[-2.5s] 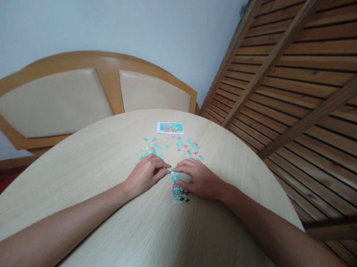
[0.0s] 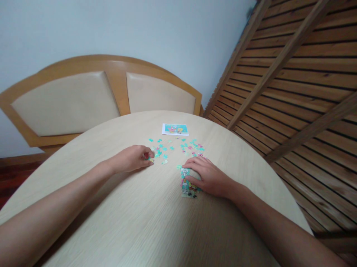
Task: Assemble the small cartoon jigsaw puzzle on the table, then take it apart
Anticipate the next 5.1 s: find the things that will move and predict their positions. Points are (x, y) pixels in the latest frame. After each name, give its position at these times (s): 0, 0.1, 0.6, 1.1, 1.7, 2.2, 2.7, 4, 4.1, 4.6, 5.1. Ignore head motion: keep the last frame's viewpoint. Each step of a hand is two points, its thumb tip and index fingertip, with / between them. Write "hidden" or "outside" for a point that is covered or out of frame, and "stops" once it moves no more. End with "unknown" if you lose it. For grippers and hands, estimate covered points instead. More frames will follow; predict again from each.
partly assembled cartoon jigsaw puzzle: (190, 183) (190, 183) (191, 181) (190, 174) (189, 175) (189, 175) (187, 176) (185, 180) stops
turquoise and green puzzle piece: (178, 168) (178, 168) (179, 165) (180, 159) (178, 160) (178, 161) (175, 163) hidden hidden hidden hidden
yellow patterned puzzle piece: (152, 160) (152, 160) (168, 176) (177, 183) (178, 184) (179, 184) hidden hidden hidden hidden hidden
left hand: (152, 162)/(152, 160) (152, 164)/(152, 162) (170, 179)/(169, 178) (178, 186)/(177, 182) (179, 186)/(179, 183) (179, 188)/(179, 185) (179, 193)/(189, 187) stops
right hand: (185, 178)/(182, 170) (185, 178)/(181, 170) (188, 193)/(181, 170) (186, 181)/(182, 166) (186, 182)/(181, 167) (185, 183)/(180, 167) (199, 165)/(195, 165) (203, 155)/(200, 149) (199, 158)/(195, 151) (197, 159)/(195, 149) (195, 161)/(197, 143)

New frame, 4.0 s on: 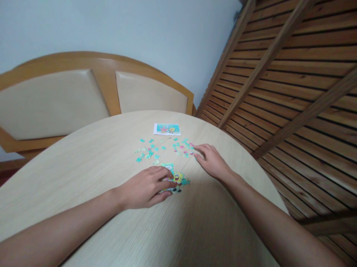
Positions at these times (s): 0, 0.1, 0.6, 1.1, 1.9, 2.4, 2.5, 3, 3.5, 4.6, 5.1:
turquoise puzzle piece: hidden hidden hidden hidden (199, 159) (199, 159) (200, 160) (188, 170) (188, 172) (185, 174) (185, 174)
right hand: (195, 154)/(192, 148) (190, 157)/(187, 150) (189, 158)/(187, 148) (187, 160)/(189, 142) (188, 162)/(186, 144) (189, 160)/(186, 149) (193, 158)/(188, 151) (188, 172)/(184, 169) (189, 174)/(184, 169) (186, 174)/(185, 174) (184, 173)/(183, 173)

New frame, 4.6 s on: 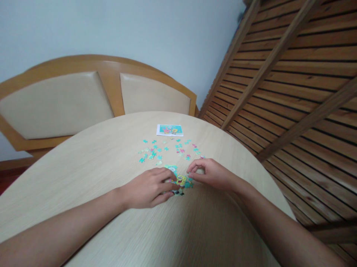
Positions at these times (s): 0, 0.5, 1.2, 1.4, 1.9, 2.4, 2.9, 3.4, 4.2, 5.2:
left hand: (173, 195)/(181, 190) (173, 194)/(181, 190) (173, 194)/(181, 190) (173, 195)/(181, 190) (173, 194)/(181, 190) (173, 195)/(181, 190) (173, 194)/(181, 190) (173, 194)/(181, 190) (173, 194)/(181, 190) (147, 152)/(149, 148)
right hand: (189, 175)/(188, 175) (187, 175)/(186, 175) (186, 176)/(185, 175) (187, 179)/(185, 175) (187, 183)/(186, 178) (186, 182)/(186, 179) (206, 156)/(202, 156) (190, 161)/(188, 159) (194, 158)/(191, 160) (194, 158)/(193, 158)

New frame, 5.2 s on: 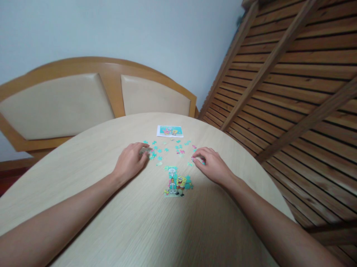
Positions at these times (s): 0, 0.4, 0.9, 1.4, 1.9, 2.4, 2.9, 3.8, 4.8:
partly assembled cartoon jigsaw puzzle: (178, 183) (178, 183) (178, 183) (178, 183) (178, 183) (178, 183) (178, 183) (181, 186) (183, 197)
turquoise puzzle piece: (188, 179) (188, 179) (188, 179) (188, 179) (188, 179) (188, 179) (188, 179) (190, 183) (194, 191)
left hand: (147, 153)/(149, 148) (146, 154)/(149, 151) (150, 154)/(152, 152) (148, 155)/(152, 152) (148, 153)/(151, 151) (155, 160)/(157, 157) (159, 165)/(160, 164) (178, 219)/(182, 206) (172, 187)/(174, 189)
right hand: (194, 159)/(193, 159) (193, 161)/(192, 160) (192, 162)/(190, 160) (191, 163)/(189, 161) (204, 155)/(199, 154) (202, 158)/(203, 158) (193, 162)/(192, 157) stops

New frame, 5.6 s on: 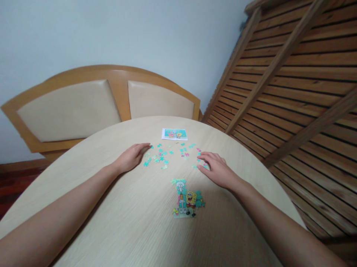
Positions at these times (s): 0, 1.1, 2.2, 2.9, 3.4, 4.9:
partly assembled cartoon jigsaw puzzle: (187, 200) (187, 200) (187, 200) (188, 200) (188, 199) (177, 181)
turquoise puzzle piece: (199, 194) (199, 194) (199, 194) (199, 195) (198, 194) (185, 177)
left hand: (146, 151)/(151, 146) (162, 169)/(166, 157) (177, 214)/(189, 201) (188, 222)/(189, 213) (183, 221)/(196, 210) (176, 196)/(178, 192)
right hand: (198, 165)/(197, 158) (198, 162)/(196, 153) (205, 158)/(201, 154) (202, 161)/(202, 154) (199, 168)/(201, 155) (201, 167)/(193, 171)

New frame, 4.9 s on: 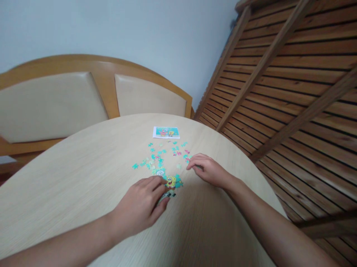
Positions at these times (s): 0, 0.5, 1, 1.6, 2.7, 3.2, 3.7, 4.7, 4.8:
partly assembled cartoon jigsaw puzzle: (169, 182) (168, 181) (169, 182) (170, 183) (171, 183) (172, 183) (172, 183) (175, 190) (176, 190)
turquoise puzzle piece: (177, 177) (177, 177) (177, 177) (179, 178) hidden hidden (180, 178) (185, 186) (185, 185)
pale green puzzle piece: (187, 168) (186, 175) (183, 192) (185, 193) (180, 191) (180, 192) (179, 193) (184, 202) (185, 202)
left hand: (168, 198)/(170, 194) (165, 196)/(172, 190) (165, 196)/(172, 191) (165, 197)/(173, 192) (166, 198)/(177, 191) (166, 198)/(177, 192) (167, 199)/(177, 192) (171, 206)/(179, 200) (171, 206)/(179, 199)
right hand: (193, 166)/(186, 171) (186, 178)/(185, 180) (186, 200)/(181, 198) (186, 199)/(186, 189) (183, 194)/(180, 189) (181, 197)/(181, 191) (181, 196)/(181, 197) (201, 155)/(195, 154) (201, 156)/(192, 152)

